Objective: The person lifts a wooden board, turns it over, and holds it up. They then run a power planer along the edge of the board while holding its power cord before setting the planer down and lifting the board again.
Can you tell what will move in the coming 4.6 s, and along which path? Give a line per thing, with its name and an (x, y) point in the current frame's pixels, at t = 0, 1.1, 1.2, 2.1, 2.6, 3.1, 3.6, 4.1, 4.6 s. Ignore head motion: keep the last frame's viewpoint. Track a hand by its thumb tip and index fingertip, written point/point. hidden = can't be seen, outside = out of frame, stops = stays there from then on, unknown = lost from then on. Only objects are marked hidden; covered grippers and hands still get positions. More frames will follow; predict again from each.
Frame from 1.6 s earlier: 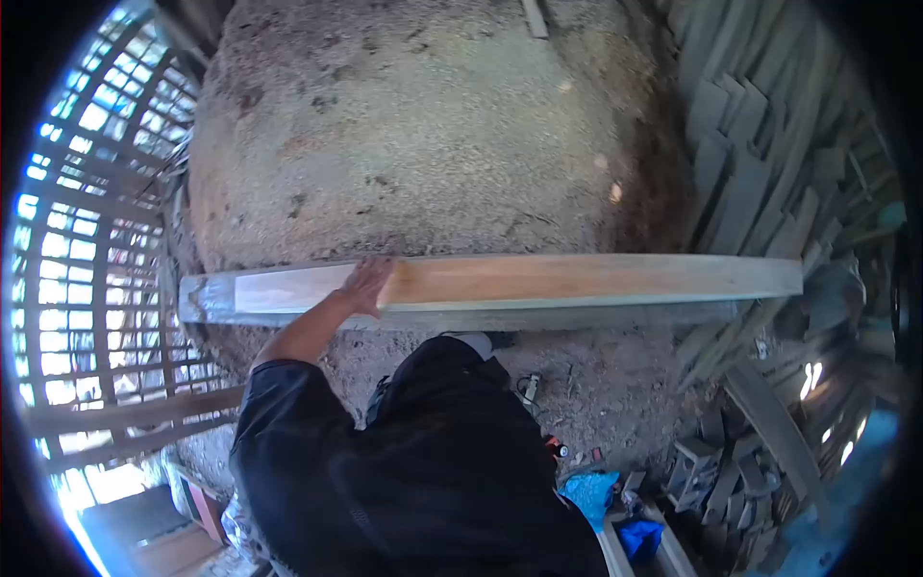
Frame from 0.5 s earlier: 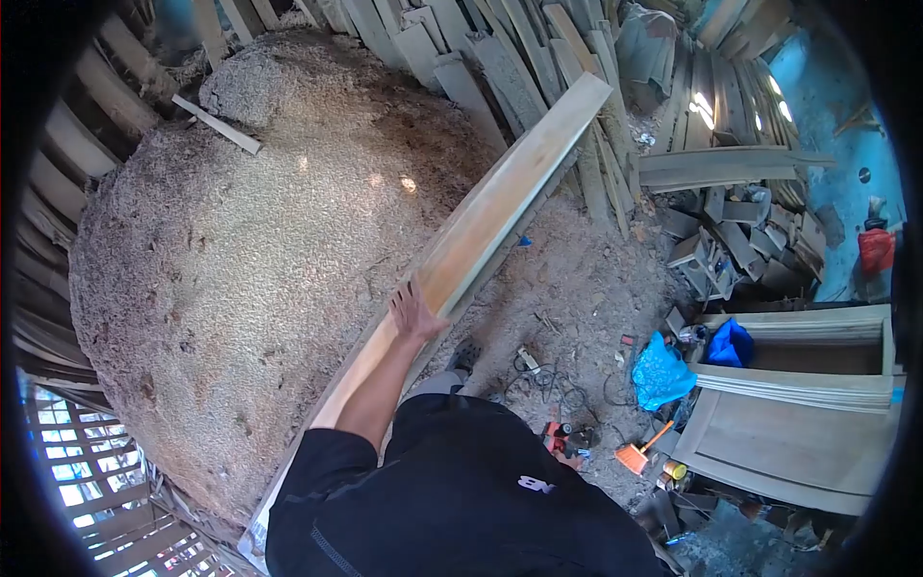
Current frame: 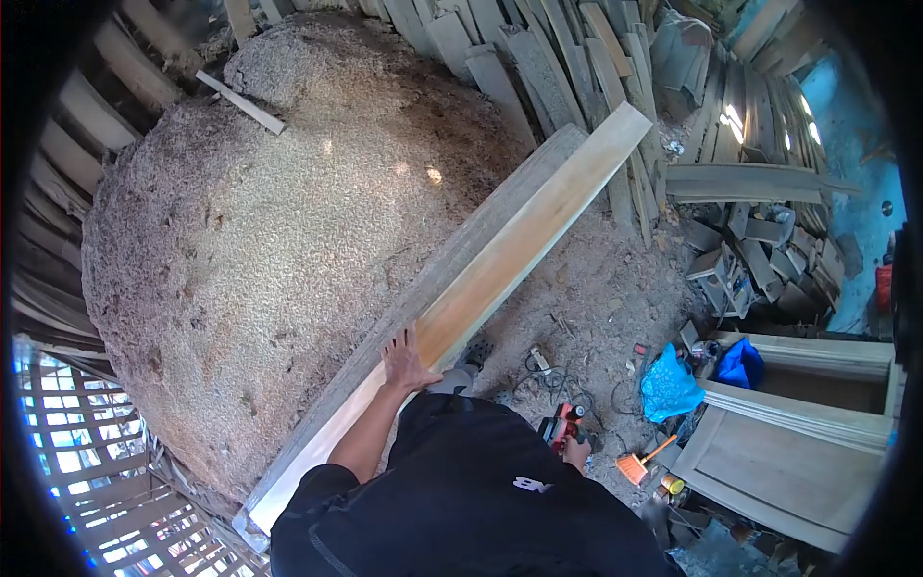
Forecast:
long pale wooden board: (450, 317) (389, 352) (383, 365) (372, 374) (433, 303) (426, 317) (499, 251) (486, 281) (509, 256)
red corded power planer: (562, 427) hidden hidden (560, 358) (587, 311) (632, 250) (642, 195) (634, 181) (664, 172)
left hand: (439, 378)/(412, 321) (387, 376)/(382, 341) (382, 390)/(378, 354) (443, 340)/(411, 295) (455, 310)/(436, 278) (458, 308)/(431, 276) (554, 217)/(502, 220) (554, 228)/(503, 217) (633, 258)/(603, 277)
right hand: (566, 434)/(568, 433) (583, 406)/(587, 406) (583, 399)/(587, 399) (565, 369)/(568, 365) (597, 315)/(600, 313) (611, 245)/(611, 244) (628, 186)/(627, 186) (620, 174)/(619, 174) (665, 171)/(668, 167)

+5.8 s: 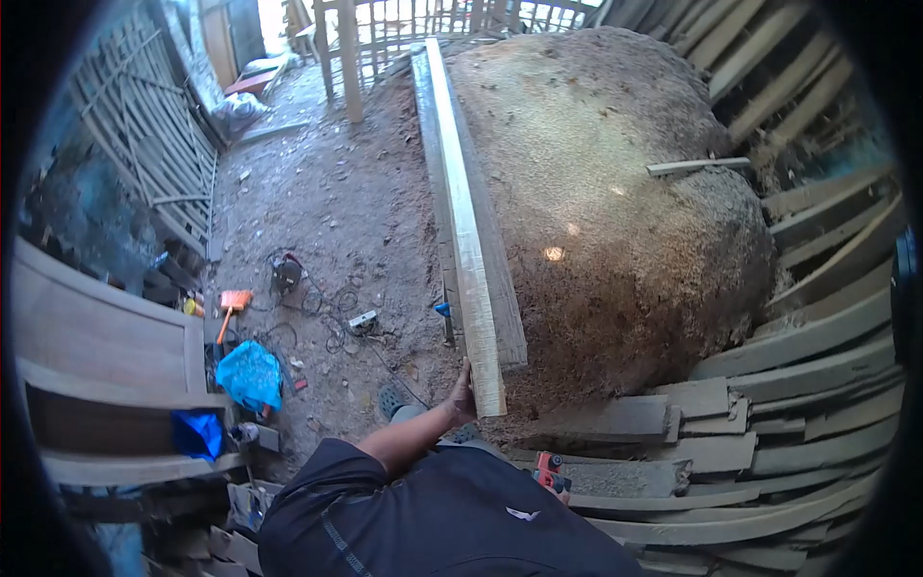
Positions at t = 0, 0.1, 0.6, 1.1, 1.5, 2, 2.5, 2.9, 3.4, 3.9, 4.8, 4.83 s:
long pale wooden board: (464, 224) (463, 223) (463, 238) (474, 226) (476, 229) (507, 232) (516, 238) (458, 231) (429, 219) (473, 256) (475, 277) (477, 282)
red corded power planer: (548, 476) (552, 469) (571, 483) (576, 480) (567, 468) (564, 461) (560, 468) (556, 473) (553, 475) (557, 480) (568, 461) (566, 459)
left hand: (463, 357)/(504, 379) (462, 355)/(502, 371) (461, 392)/(497, 394) (480, 378)/(513, 383) (481, 379)/(515, 383) (479, 289)/(545, 282) (480, 241)/(572, 245) (466, 248)/(561, 255) (492, 275)/(549, 265) (461, 386)/(503, 391) (472, 380)/(501, 389) (474, 388)/(500, 397)
right hand: (542, 488)/(551, 485) (548, 484)/(556, 480) (575, 493)/(579, 490) (578, 494)/(582, 493) (569, 483)/(573, 480) (559, 472)/(563, 473) (555, 481)/(559, 481) (551, 481)/(555, 481) (547, 484)/(552, 483) (561, 489)/(565, 486) (575, 485)/(581, 477) (574, 484)/(581, 477)

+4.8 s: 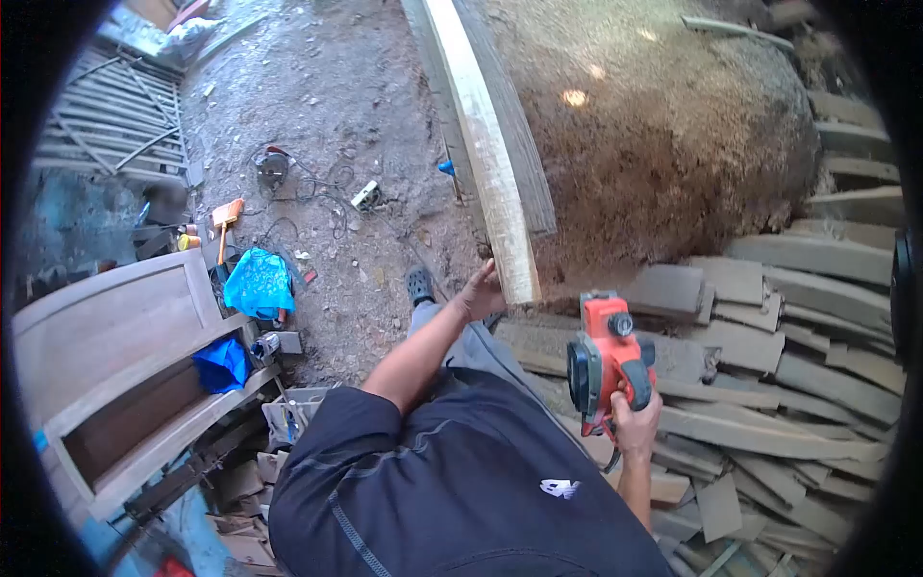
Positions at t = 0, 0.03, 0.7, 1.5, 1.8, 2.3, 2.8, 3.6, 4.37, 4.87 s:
long pale wooden board: (480, 130) (483, 136) (455, 45) stops
red corded power planer: (609, 364) (607, 363) (532, 276) (457, 39) (478, 101) (535, 276) (470, 101) outside (486, 151) (440, 6)
left hand: (490, 259)/(526, 266) (493, 267)/(525, 275) (457, 327)/(465, 338) (459, 291)/(456, 268) (415, 302)/(412, 301) (389, 303)/(387, 300) (325, 248)/(326, 256) (316, 148)/(326, 148) (355, 246)/(360, 248) (310, 183)/(316, 182)
right hand: (616, 395)/(623, 384) (616, 396)/(624, 385) (550, 318)/(562, 308) (452, 12)/(462, 25) (489, 82)/(485, 68) (545, 323)/(552, 314) (489, 86)/(492, 92) outside (501, 160)/(507, 151) outside

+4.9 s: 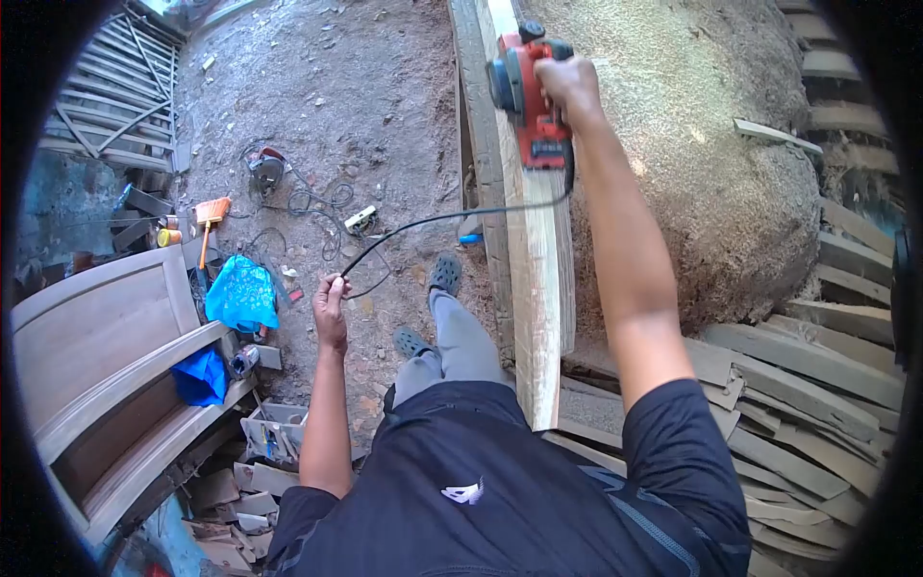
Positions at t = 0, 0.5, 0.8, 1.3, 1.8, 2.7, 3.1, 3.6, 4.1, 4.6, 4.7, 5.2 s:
red corded power planer: (531, 98) (523, 42) (550, 217) (558, 455) (559, 218) (564, 403) (551, 249) (517, 44) (519, 60) (553, 373) (553, 423) (546, 290)
left hand: (339, 281)/(345, 278) (356, 287)/(362, 282) (339, 324)/(345, 318) (436, 401)/(436, 395) (345, 352)/(351, 347) (399, 373)/(399, 369) (355, 333)/(360, 329) (340, 259)/(347, 256) (347, 280)/(351, 272) (381, 351)/(387, 349) (406, 368)/(410, 367) (357, 337)/(363, 334)
right hand: (538, 68)/(544, 82) (520, 3)/(516, 7) (567, 207)/(564, 186) (558, 491)/(566, 480) (576, 198)/(576, 193) (572, 429)/(578, 417) (570, 245)/(572, 225) (522, 17)/(528, 26) (508, 5)/(503, 8) (557, 411)/(567, 392) (555, 467)/(565, 451) (563, 305)/(566, 293)

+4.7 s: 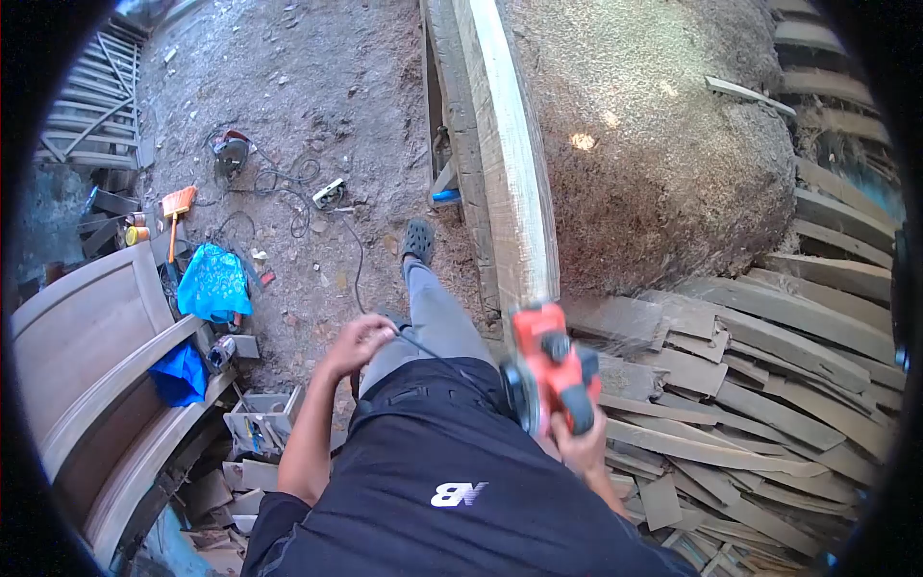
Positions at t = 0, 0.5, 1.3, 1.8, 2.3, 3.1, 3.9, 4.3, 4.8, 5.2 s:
long pale wooden board: (512, 123) (512, 123) (512, 123) (512, 123) (552, 167) (631, 164) (702, 151) (544, 159) (466, 149) (526, 122)
red corded power planer: (549, 369) (532, 219) (616, 202) (603, 433) (624, 420) (625, 415) (623, 402) stops
left hand: (387, 324)/(391, 324) (333, 297)/(338, 294) (357, 322)/(364, 330) (502, 355)/(503, 352) (502, 321)/(539, 325) (716, 561)/(773, 497) (733, 575)/(788, 490) (709, 555)/(763, 495) (735, 573)/(765, 499) (736, 532)/(765, 484)
right hand: (557, 417)/(566, 399) (552, 233)/(553, 223) (642, 206)/(643, 197) (614, 441)/(621, 434) (634, 432)/(643, 423) (639, 416)/(643, 406) (635, 407)/(640, 397) stops

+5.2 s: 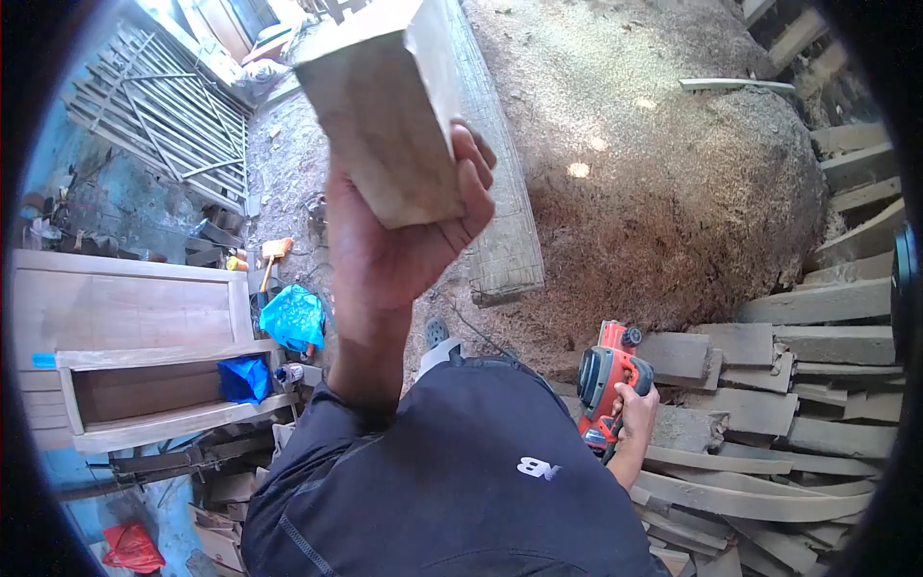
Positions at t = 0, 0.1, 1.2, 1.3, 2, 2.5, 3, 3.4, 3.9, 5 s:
long pale wooden board: (392, 101) (425, 111) (479, 203) (468, 195) (564, 233) stops
red corded power planer: (610, 384) (611, 384) (503, 367) (500, 357) (473, 221) (448, 140) (450, 94) (450, 64) (445, 39) (441, 10)
left hand: (357, 120)/(448, 116) (395, 152)/(473, 154) (481, 298)/(526, 310) (479, 295)/(529, 314) (425, 339)/(422, 357) (360, 228)/(356, 243) (343, 145)/(341, 156) (337, 110)/(336, 120) (343, 90)/(344, 99) (359, 62)/(356, 69)
right hand: (620, 385)/(628, 380) (619, 386)/(626, 379) (503, 408)/(514, 404) (500, 395)/(511, 391) (484, 228)/(493, 219) (454, 126)/(459, 134) (453, 80)/(461, 85) (450, 52)/(458, 61) (445, 28)/(452, 35) (441, 1)/(448, 6)

